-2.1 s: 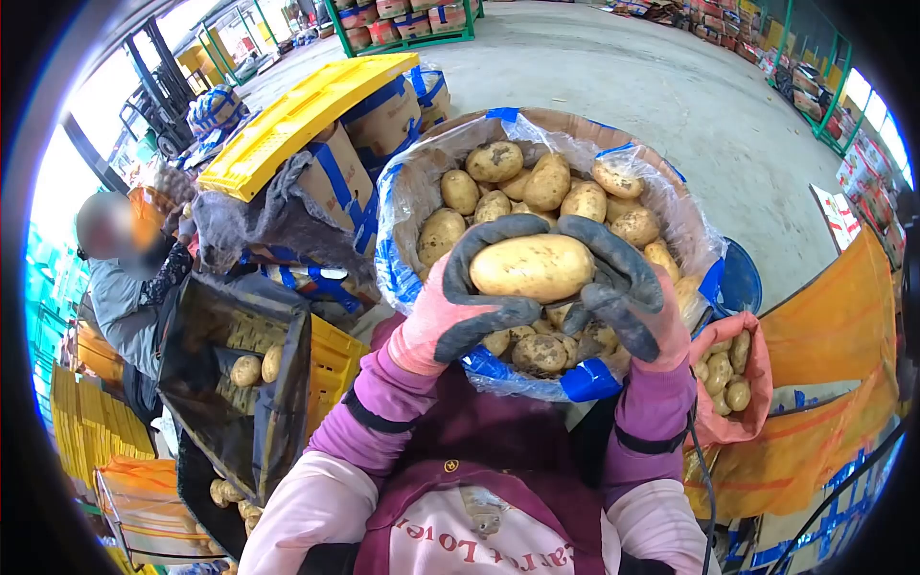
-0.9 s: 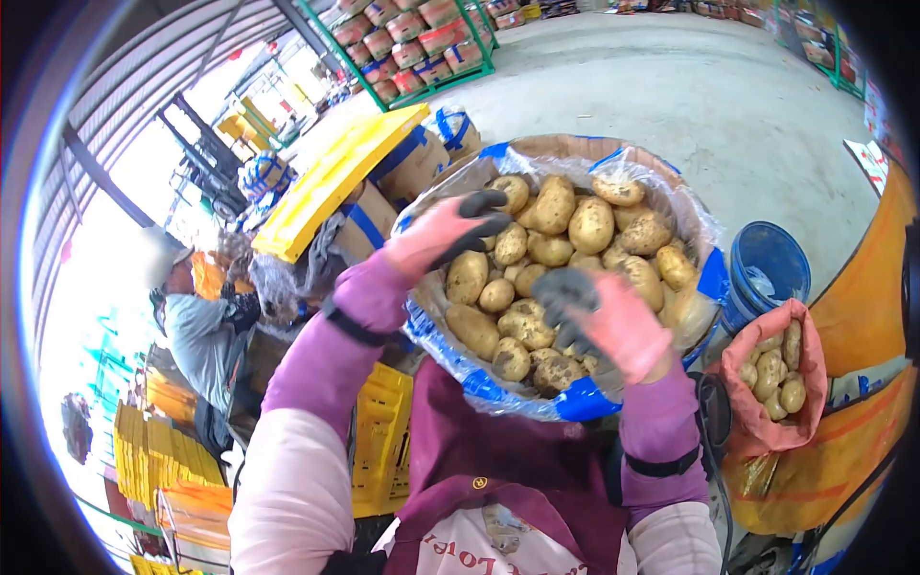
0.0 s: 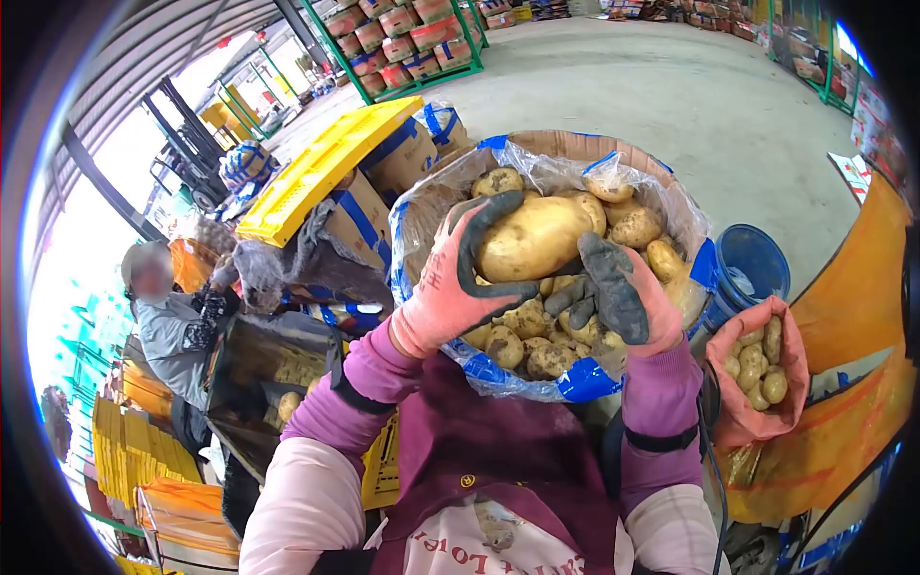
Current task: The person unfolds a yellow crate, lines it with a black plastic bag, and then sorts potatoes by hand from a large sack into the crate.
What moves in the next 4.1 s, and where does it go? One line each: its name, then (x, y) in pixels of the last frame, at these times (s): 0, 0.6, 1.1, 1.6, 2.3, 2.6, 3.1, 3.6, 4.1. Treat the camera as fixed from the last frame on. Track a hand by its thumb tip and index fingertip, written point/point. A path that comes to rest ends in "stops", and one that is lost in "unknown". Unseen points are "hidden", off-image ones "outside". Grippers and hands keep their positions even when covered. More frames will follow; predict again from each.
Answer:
long yellow potato: (533, 239) (453, 279) (297, 388) hidden hidden hidden hidden hidden hidden
large dirt-speckled potato: (497, 184) (497, 184) (497, 184) (497, 184) (523, 194) (583, 258) (589, 252) (581, 249) (573, 252)
left hand: (528, 290)/(510, 201) (444, 317)/(428, 242) (295, 383)/(293, 374) (483, 209)/(477, 174) (536, 213)/(503, 174) (581, 295)/(568, 207) (532, 248)/(532, 216) (562, 279)/(540, 222) (560, 274)/(541, 227)
right hand: (585, 252)/(554, 255) (564, 294)/(544, 240) (618, 225)/(595, 210) (636, 210)/(611, 196) (626, 220)/(599, 203) (578, 270)/(578, 212) (645, 228)/(591, 208) (594, 257)/(590, 237) (589, 271)/(588, 239)

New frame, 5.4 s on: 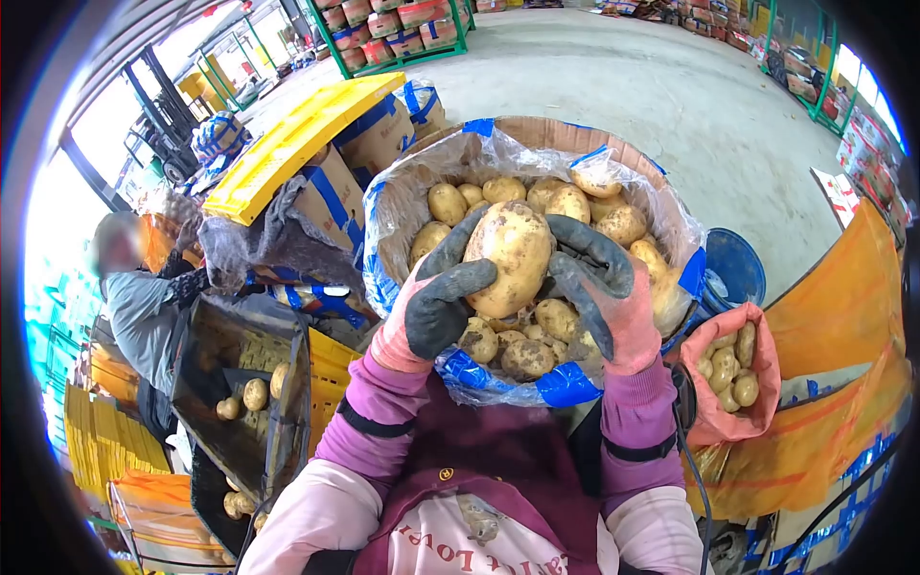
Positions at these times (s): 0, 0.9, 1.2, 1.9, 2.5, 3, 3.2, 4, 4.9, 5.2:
large dirt-speckled potato: (507, 259) (526, 259) (509, 274) (262, 351) hidden hidden hidden hidden hidden hidden
large plump potato: (566, 204) (566, 204) (566, 204) (566, 204) (569, 211) (534, 180) (516, 229) (469, 294) hidden hidden
left hand: (484, 267)/(500, 211) (487, 305)/(503, 226) (468, 318)/(474, 242) (260, 346)/(265, 343) (584, 218)/(558, 185) (521, 164)/(550, 144) (524, 283)/(519, 164) (482, 346)/(411, 261) (333, 257)/(334, 227) (572, 241)/(554, 190)
right hand: (559, 264)/(553, 227) (573, 257)/(561, 233) (566, 261)/(558, 246) (561, 263)/(555, 249) (525, 327)/(527, 315) (540, 284)/(533, 278) (578, 257)/(556, 249) (534, 300)/(519, 260) (506, 348)/(515, 324) (510, 346)/(515, 337)

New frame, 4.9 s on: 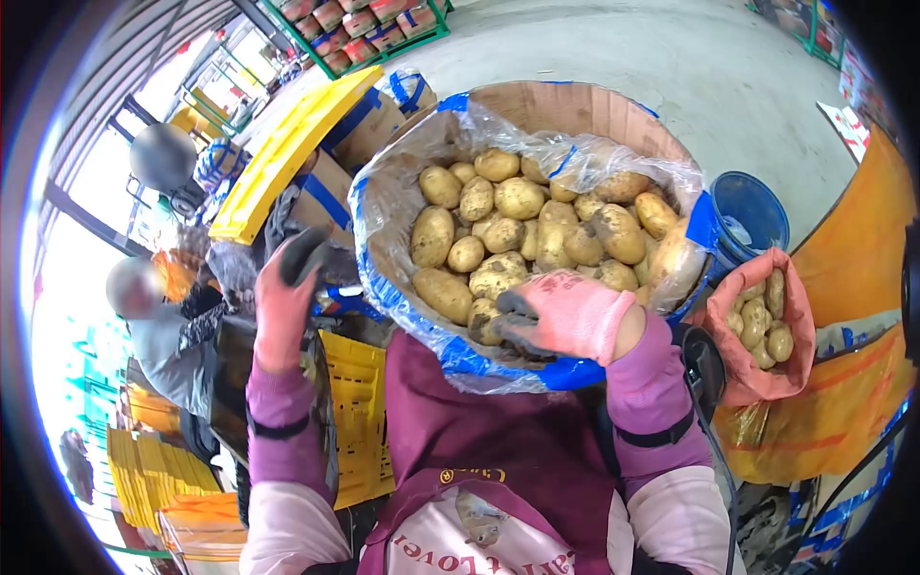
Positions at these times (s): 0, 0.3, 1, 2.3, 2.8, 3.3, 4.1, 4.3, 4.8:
oval yellow potato: (568, 185) (569, 181) (442, 213) (487, 253) (254, 368) hidden hidden hidden hidden
oval potato with dark spots: (620, 233) (620, 233) (620, 233) (620, 233) (620, 233) (620, 233) (621, 243) (551, 186) (574, 216)
left hand: (320, 261)/(317, 232) (570, 204)/(544, 153) (474, 261)/(427, 149) (477, 256)/(479, 205) (276, 363)/(250, 355) (358, 261)/(361, 235) (610, 271)/(614, 201) (551, 217)/(524, 156) (463, 225)/(473, 187)
right hand: (503, 328)/(515, 301) (506, 326)/(515, 314) (568, 204)/(538, 210) (522, 294)/(511, 203) (507, 266)/(511, 218) (502, 323)/(509, 304) (503, 346)/(508, 327) (521, 290)/(525, 270) (562, 262)/(593, 183)

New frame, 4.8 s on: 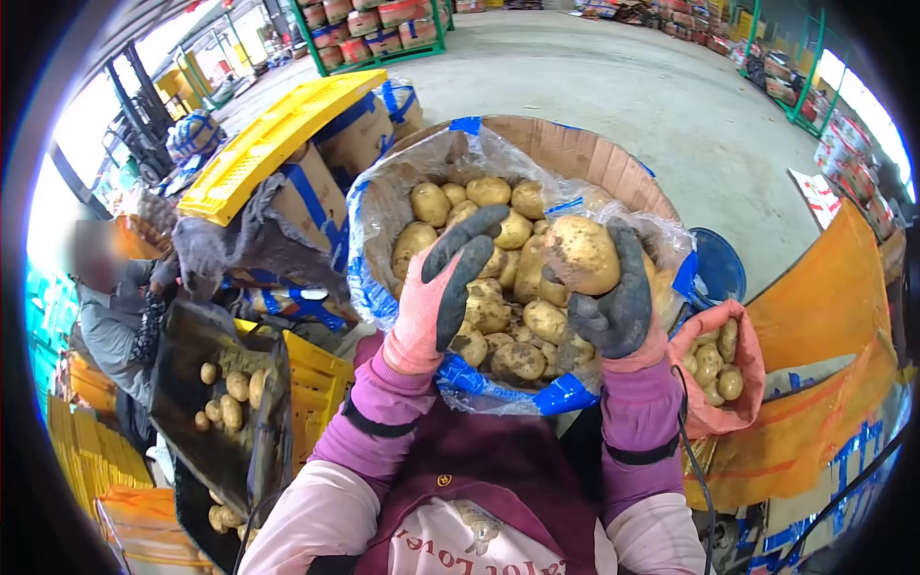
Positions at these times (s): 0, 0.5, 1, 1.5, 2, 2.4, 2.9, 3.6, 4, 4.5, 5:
oval potato with dark spots: (582, 254) (538, 253) (539, 253) (521, 252) (509, 265) (497, 279) (207, 390) hidden hidden hidden hidden
mud-caked potato: (532, 267) hidden hidden hidden hidden hidden hidden (561, 285) (542, 266) (529, 270) (524, 279)
left hand: (491, 247)/(501, 213) (500, 275)/(510, 235) (499, 272)/(506, 242) (514, 281)/(503, 228) (478, 254)/(497, 238) (499, 296)/(489, 237) (221, 395)/(209, 381) (554, 293)/(582, 260) (550, 272)/(561, 220) (519, 300)/(517, 236) (480, 284)/(490, 233)
right hand: (571, 294)/(605, 228) (546, 295)/(578, 227) (550, 285)/(577, 219) (526, 300)/(550, 214) (524, 308)/(528, 232) (527, 326)/(543, 249) (543, 286)/(540, 239) (508, 378)/(508, 367) (495, 357)/(501, 333) (572, 302)/(547, 258) (545, 296)/(526, 259)

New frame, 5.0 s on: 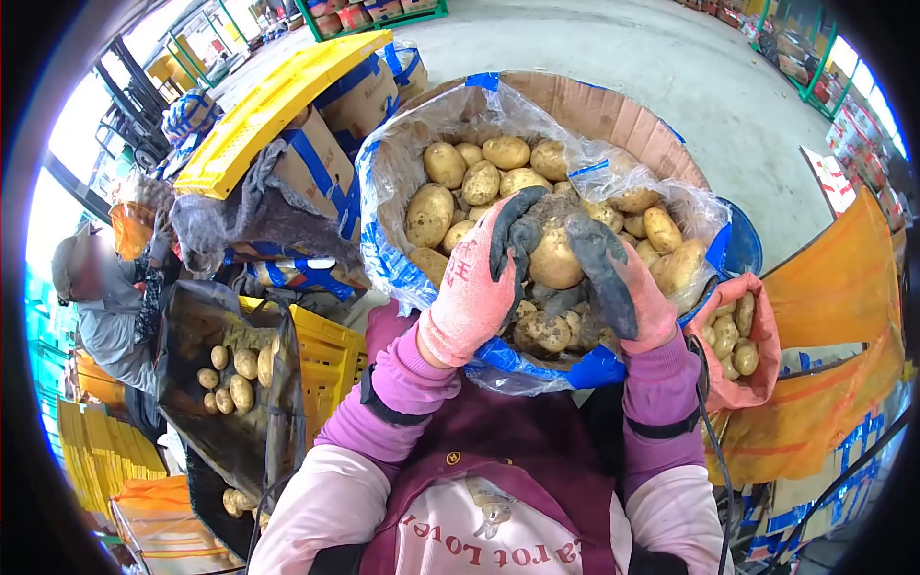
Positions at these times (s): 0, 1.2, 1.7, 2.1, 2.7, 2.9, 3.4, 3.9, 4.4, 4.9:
mud-caked potato: (555, 244) (535, 248) (540, 255) (527, 238) (530, 217) (544, 241) (563, 205) (562, 222) stops
left hand: (510, 250)/(522, 194) (558, 294)/(538, 188) (542, 285)/(531, 194) (531, 275)/(522, 182) (528, 257)/(533, 178) (535, 272)/(579, 209) (562, 236)/(583, 168) (548, 249)/(570, 180) (560, 260)/(578, 185) (568, 230)/(583, 187)
right hand: (587, 265)/(562, 223) (577, 254)/(560, 230) (553, 285)/(552, 240) (575, 254)/(548, 221) (617, 285)/(600, 233) (604, 256)/(568, 238) (611, 261)/(597, 238) (598, 244)/(564, 235) (579, 246)/(563, 228) (572, 297)/(565, 239)

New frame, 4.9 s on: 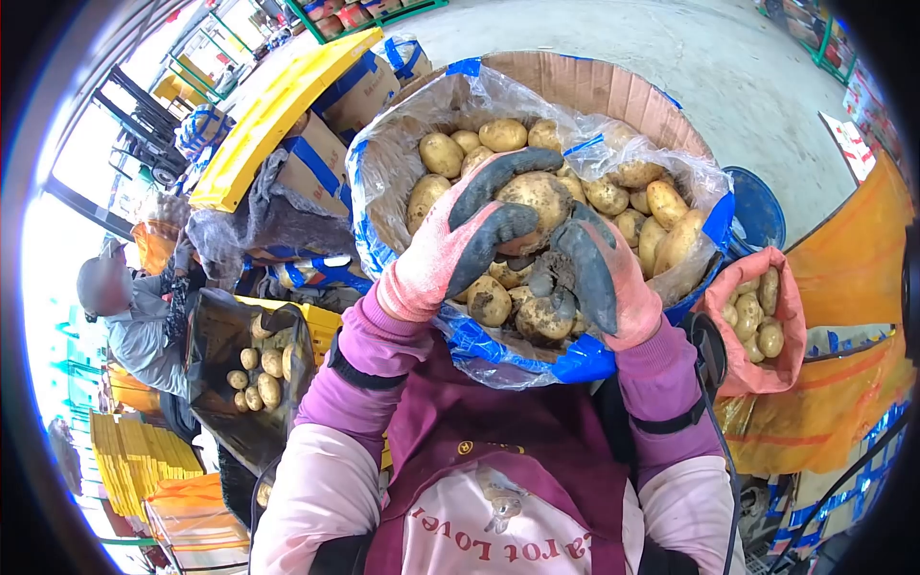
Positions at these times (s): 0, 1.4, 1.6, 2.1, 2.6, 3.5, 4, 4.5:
mud-caked potato: (532, 210) (535, 227) (535, 232) (529, 233) (527, 237) (521, 240) (522, 227) (135, 469)
left hand: (534, 214)/(553, 166) (525, 240)/(520, 177) (505, 237)/(515, 190) (513, 253)/(507, 191) (490, 252)/(502, 204) (495, 223)/(513, 192) (519, 267)/(500, 192) (139, 472)/(129, 466)
right hand: (551, 284)/(541, 223) (525, 276)/(535, 180) (520, 287)/(539, 188) (525, 278)/(531, 180) (522, 288)/(524, 190) (513, 289)/(539, 171) (536, 288)/(549, 198) (552, 243)/(545, 197)

